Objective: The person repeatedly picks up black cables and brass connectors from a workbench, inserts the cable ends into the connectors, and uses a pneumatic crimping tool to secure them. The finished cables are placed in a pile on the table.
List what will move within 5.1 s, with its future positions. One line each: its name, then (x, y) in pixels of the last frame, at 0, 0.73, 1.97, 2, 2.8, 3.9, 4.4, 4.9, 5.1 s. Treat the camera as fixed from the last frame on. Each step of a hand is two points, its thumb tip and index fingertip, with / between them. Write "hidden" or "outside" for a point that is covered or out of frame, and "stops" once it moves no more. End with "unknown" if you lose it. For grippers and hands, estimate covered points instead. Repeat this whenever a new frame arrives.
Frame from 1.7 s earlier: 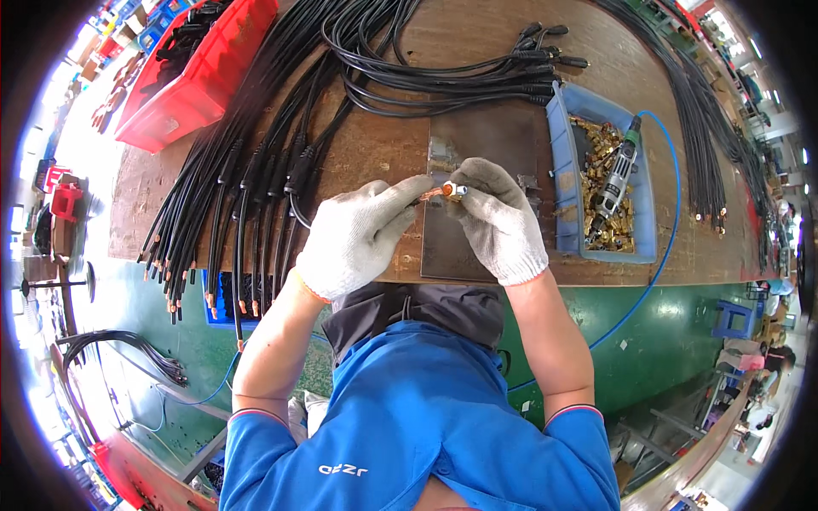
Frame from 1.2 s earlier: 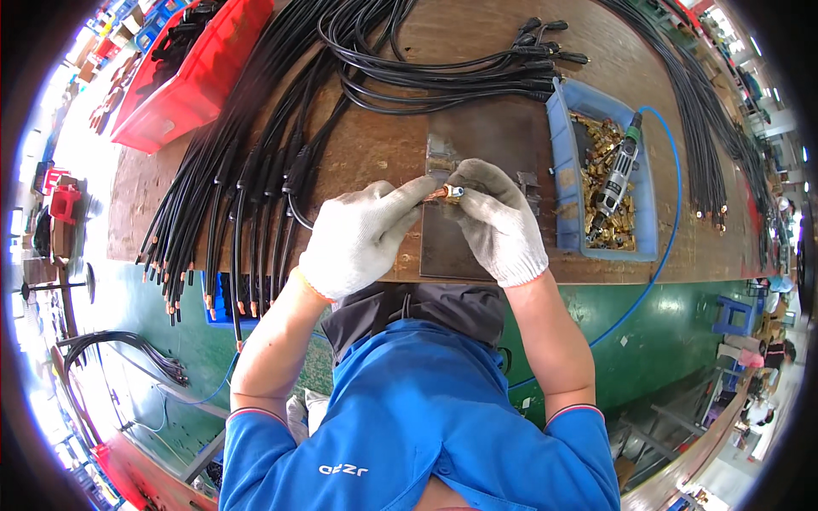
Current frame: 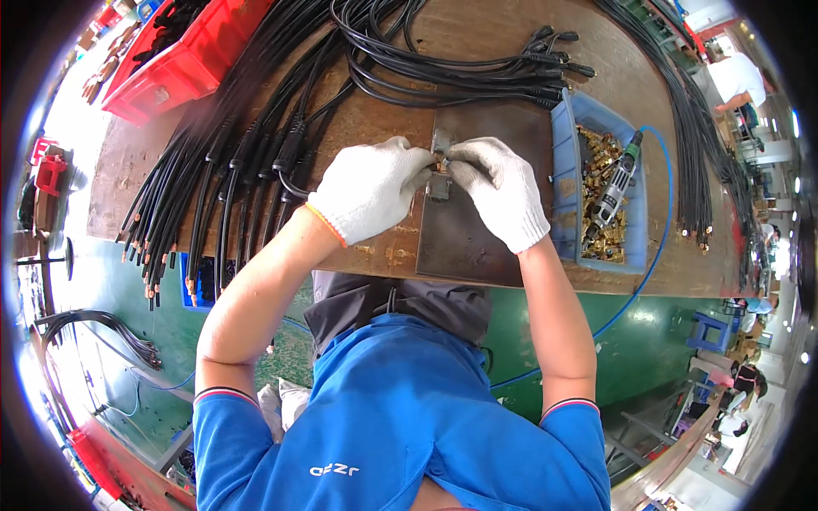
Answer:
pneumatic tool with blue hose: (617, 185) (617, 185) (668, 177) (673, 179) (537, 97) (495, 95) (645, 133) (613, 186) (614, 187)
brass connector: (442, 164) (439, 162) (445, 162) (446, 162) (445, 165) (444, 163) (438, 168) (456, 195) (460, 193)
left hand: (422, 176)/(425, 162) (417, 171)/(426, 157) (421, 164)/(424, 156) (421, 164)/(423, 155) (418, 167)/(423, 158) (409, 164)/(422, 156) (412, 174)/(421, 158) (424, 197)/(429, 182) (429, 198)/(432, 181)
right hand: (457, 167)/(453, 154) (450, 159)/(449, 150) (675, 159)/(670, 155) (692, 155)/(681, 148) (501, 86)/(513, 70) (434, 105)/(441, 86) (668, 97)/(675, 90) (614, 164)/(630, 167) (592, 146)/(599, 133)

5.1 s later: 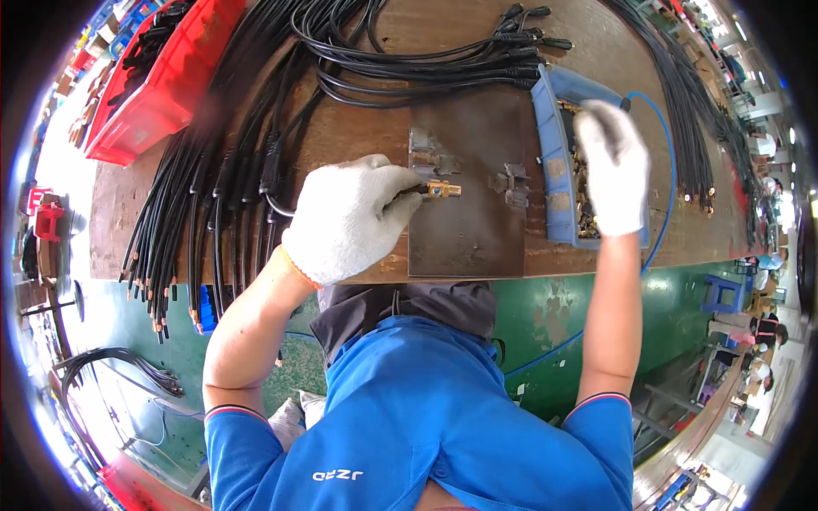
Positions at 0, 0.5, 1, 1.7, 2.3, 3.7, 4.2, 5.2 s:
black cable with rubber sleeve: (276, 208) (289, 206) (354, 203) (439, 223) (476, 252) (472, 288) (468, 279) (303, 106)
brass connector: (444, 189) (453, 196) (499, 154) (555, 229) (551, 244) (479, 286) (470, 278) hidden
left hand: (412, 199)/(413, 182) (417, 213)/(429, 189) (280, 196)/(303, 155) (358, 208)/(388, 180) (399, 252)/(414, 215) (425, 292)/(445, 260) (423, 284)/(450, 255) (347, 40)/(401, 41)
right hand: (577, 122)/(583, 107) (464, 189)/(446, 185) (517, 141)/(494, 142) (565, 230)/(555, 216) (549, 251)/(550, 229) (487, 297)/(492, 283) (480, 287)/(481, 274) (420, 99)/(403, 107)

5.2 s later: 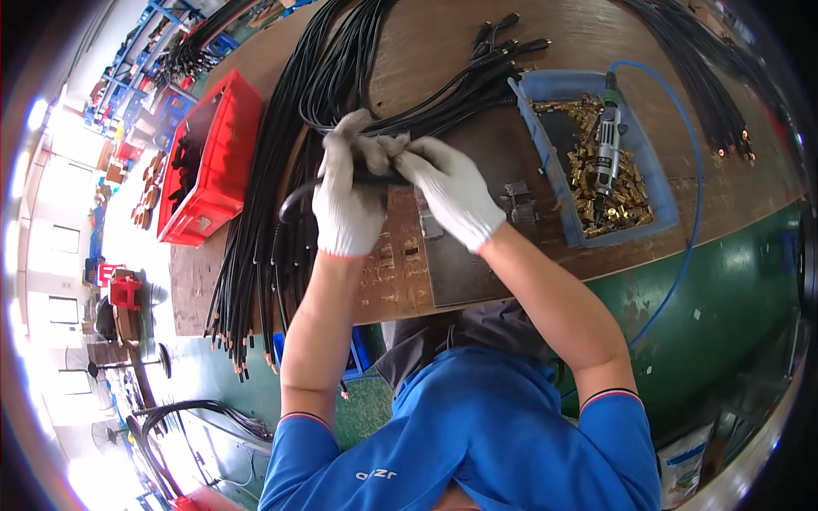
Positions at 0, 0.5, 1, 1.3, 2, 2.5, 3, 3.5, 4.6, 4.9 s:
black cable with rubber sleeve: (302, 194) (356, 127) (359, 134) (376, 175) (422, 154) stops
black cable with rubber sleeve: hidden hidden hidden hidden (328, 263) (357, 252) (363, 293) (305, 284) (294, 279) (289, 278)
left hand: (321, 135)/(368, 115) (420, 113)/(430, 118) (427, 120)/(441, 124) (335, 137)/(376, 150) (326, 293)/(315, 288) (390, 317)/(389, 296) (345, 306)/(340, 278) (399, 294)/(400, 275) (385, 289)/(388, 273) (384, 291)/(388, 273)
right hand: (404, 156)/(398, 165) (407, 102)/(391, 121) (417, 111)/(407, 123) (462, 121)/(452, 136) (380, 312)/(377, 313) (383, 341)/(385, 338) (411, 300)/(418, 280) (407, 285)/(419, 275) (422, 287)/(418, 270) (413, 282)/(424, 294)

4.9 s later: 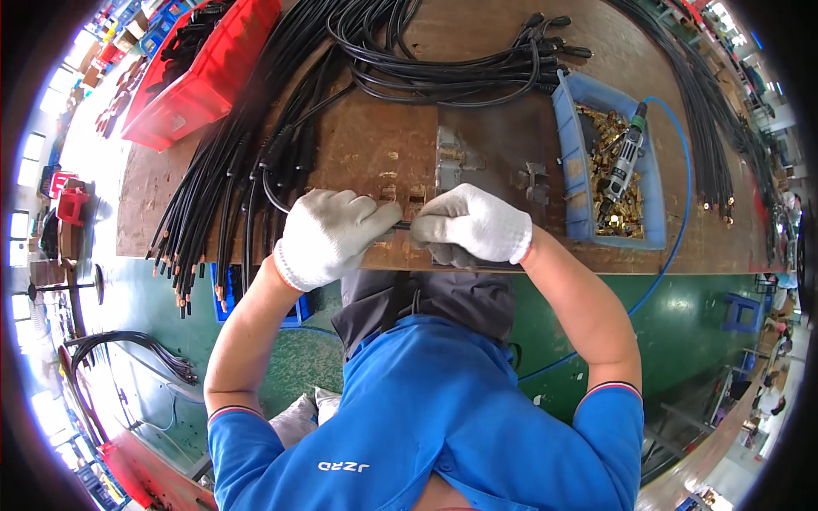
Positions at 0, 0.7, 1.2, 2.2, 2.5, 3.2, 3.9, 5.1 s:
brass connector: hidden hidden hidden (557, 196) (456, 189) (447, 195) (448, 196) (435, 201)
left hand: (377, 234)/(390, 215) (377, 226)/(390, 205) (360, 226)/(379, 202) (388, 210)/(407, 186) (385, 213)/(406, 183) (391, 211)/(411, 180) (390, 220)/(424, 184) (408, 214)/(411, 198)
right hand: (415, 231)/(419, 247) (428, 223)/(431, 210) (479, 215)/(483, 216) (575, 197)/(559, 182) (482, 183)/(464, 173) (465, 180)/(444, 182) (465, 183)/(445, 185) (446, 186)/(436, 191)

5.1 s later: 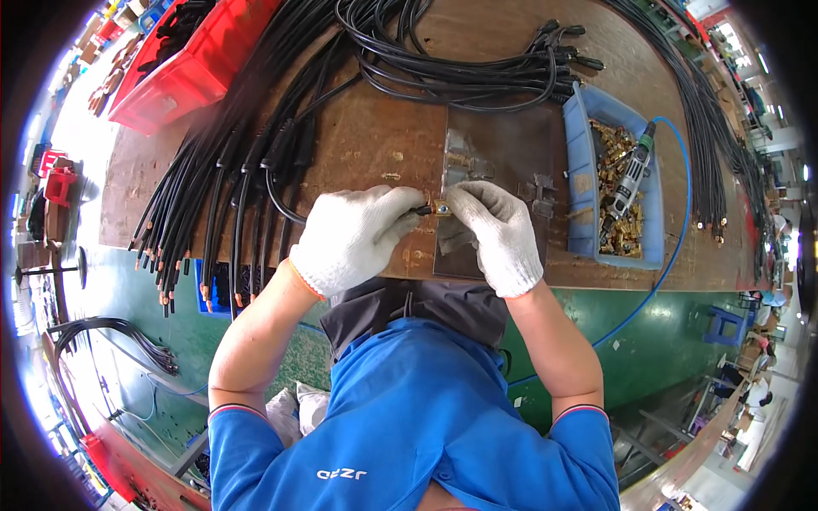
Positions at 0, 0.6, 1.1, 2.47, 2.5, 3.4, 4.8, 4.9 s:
pneumatic tool with blue hose: (631, 179) (631, 179) (631, 179) (688, 184) (691, 177) (509, 89) (656, 157) (649, 167)
black cable with rubber sleeve: (280, 206) (280, 196) (295, 187) (291, 181) (290, 180) (289, 178) (283, 184) (286, 188)
brass connector: (441, 208) (445, 185) (453, 159) (460, 161) (460, 161) (459, 162) (455, 167) (462, 180)
left hand: (413, 221)/(417, 204) (418, 195)/(425, 177) (433, 167)/(437, 155) (426, 165)/(438, 154) (424, 165)/(434, 154) (419, 167)/(439, 152) (424, 173)/(431, 133) (431, 184)/(441, 139)
right hand: (454, 194)/(442, 197) (455, 176)/(452, 176) (463, 148)/(466, 143) (710, 169)/(697, 158) (725, 163)/(708, 149) (451, 127)/(449, 93) (662, 117)/(659, 127) (645, 140)/(646, 151)

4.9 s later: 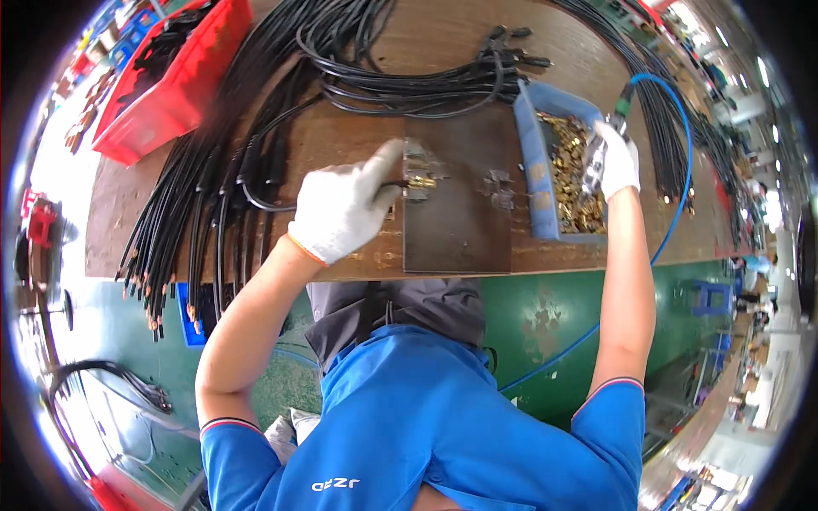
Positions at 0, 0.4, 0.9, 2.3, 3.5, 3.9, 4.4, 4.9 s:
pneumatic tool with blue hose: (603, 148) (588, 157) stops
black cable with rubber sleeve: (261, 206) (260, 210) (264, 211) (360, 205) (420, 258) (422, 253) (431, 245) (429, 244)
brass connector: (421, 183) (418, 188) (420, 191) (458, 186) (476, 264) (474, 252) (462, 246) (453, 248)
left hand: (392, 190)/(398, 147) (386, 198)/(393, 173) (391, 208)/(403, 176) (314, 162)/(340, 131) (412, 279)/(414, 237) (421, 271)/(403, 231) (429, 268)/(430, 230) (411, 263)/(424, 222)
right hand: (595, 124)/(598, 133) (580, 141)/(595, 144) (428, 198)/(421, 180) (474, 182)/(461, 181) (481, 278)/(481, 255) (485, 263)/(482, 248) (475, 251)/(471, 241) (460, 250)/(463, 240)

